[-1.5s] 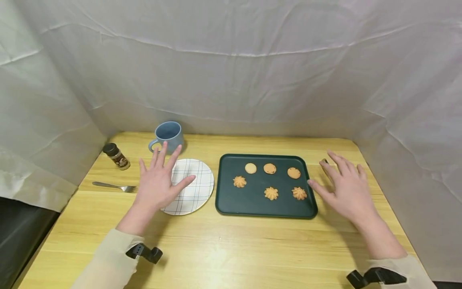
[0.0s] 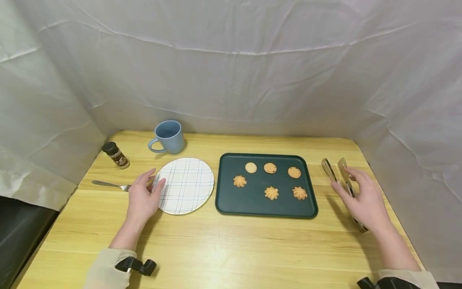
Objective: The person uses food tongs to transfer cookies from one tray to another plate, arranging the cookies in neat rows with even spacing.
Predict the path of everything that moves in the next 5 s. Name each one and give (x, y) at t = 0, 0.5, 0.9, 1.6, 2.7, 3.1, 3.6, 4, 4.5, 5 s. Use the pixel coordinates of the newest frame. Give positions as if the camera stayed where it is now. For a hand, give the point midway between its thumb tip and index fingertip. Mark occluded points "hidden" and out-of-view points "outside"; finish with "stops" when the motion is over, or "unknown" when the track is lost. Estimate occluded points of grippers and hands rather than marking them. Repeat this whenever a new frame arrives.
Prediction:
metal food tongs: (345, 186) (345, 186) (345, 186) (345, 186) (345, 187) (344, 183) (338, 180) (333, 178) (324, 173) (312, 171)
right hand: (340, 175) (343, 180) (345, 183) (346, 183) (345, 190) (346, 185) (339, 182) (334, 180) (325, 175) (314, 172)

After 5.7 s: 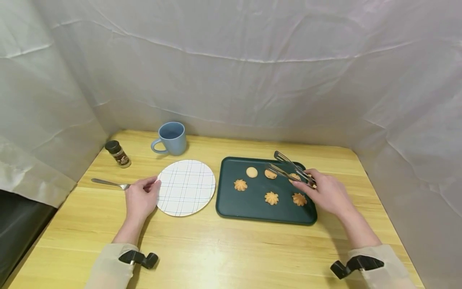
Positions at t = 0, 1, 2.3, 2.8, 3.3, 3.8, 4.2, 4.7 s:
metal food tongs: (300, 176) (281, 177) (277, 177) stops
right hand: (301, 177) (283, 178) (278, 180) (278, 180) (277, 180) (277, 180) stops

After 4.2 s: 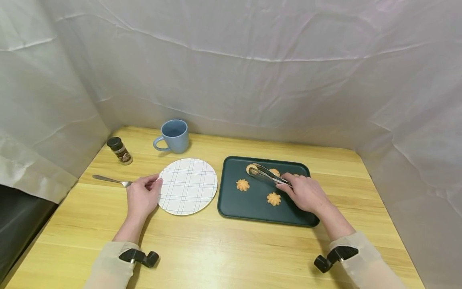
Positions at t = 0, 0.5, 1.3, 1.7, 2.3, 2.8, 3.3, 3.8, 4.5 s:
metal food tongs: (278, 178) (277, 179) (273, 178) (268, 177) (257, 177) (243, 178) (234, 179) (232, 178) (228, 180)
pale round cookie: (252, 169) (251, 171) (246, 172) (240, 172) (229, 174) (214, 175) (206, 177) (205, 177) (202, 180)
right hand: (281, 182) (282, 184) (279, 184) (273, 183) (263, 183) (248, 184) (239, 185) (237, 184) (233, 185)

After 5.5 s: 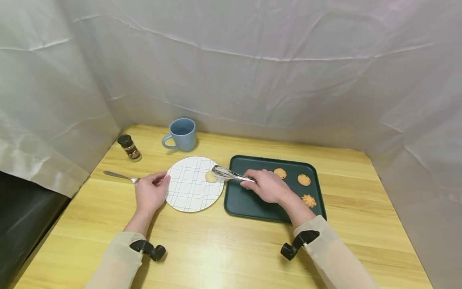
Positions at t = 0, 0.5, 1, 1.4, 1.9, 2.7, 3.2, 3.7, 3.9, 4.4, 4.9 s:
metal food tongs: (238, 177) (238, 178) (238, 179) (237, 178) (241, 176) (265, 176) (287, 174) (303, 177) stops
right hand: (243, 183) (244, 184) (243, 184) (244, 182) (246, 181) (272, 186) (295, 179) (308, 182) stops

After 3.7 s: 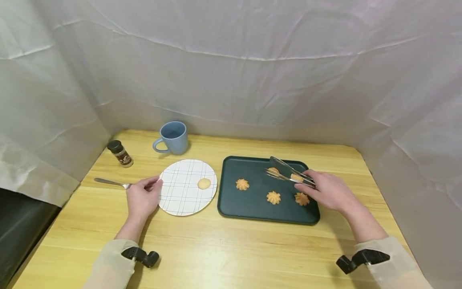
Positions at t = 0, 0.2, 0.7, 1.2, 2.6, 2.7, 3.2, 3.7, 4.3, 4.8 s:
metal food tongs: (295, 176) (297, 176) (296, 177) (296, 177) (294, 176) (294, 176) (294, 176) (292, 175) (280, 172) (268, 170)
golden round cookie: (273, 173) (273, 173) (273, 173) (273, 173) (272, 170) (272, 170) (272, 169) (269, 168) (257, 167) (243, 166)
right hand: (301, 181) (303, 181) (303, 182) (303, 181) (301, 180) (301, 180) (301, 181) (298, 178) (288, 177) (275, 175)

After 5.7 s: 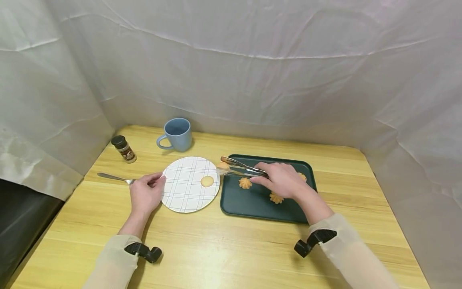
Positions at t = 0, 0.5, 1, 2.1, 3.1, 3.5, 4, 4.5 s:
metal food tongs: (245, 170) (233, 173) (220, 175) (212, 179) (222, 173) (246, 171) (281, 170) (303, 175)
golden round cookie: (223, 168) (210, 170) (198, 174) (190, 178) stops
right hand: (253, 174) (240, 176) (228, 180) (218, 180) (230, 177) (252, 174) (287, 173) (309, 181)

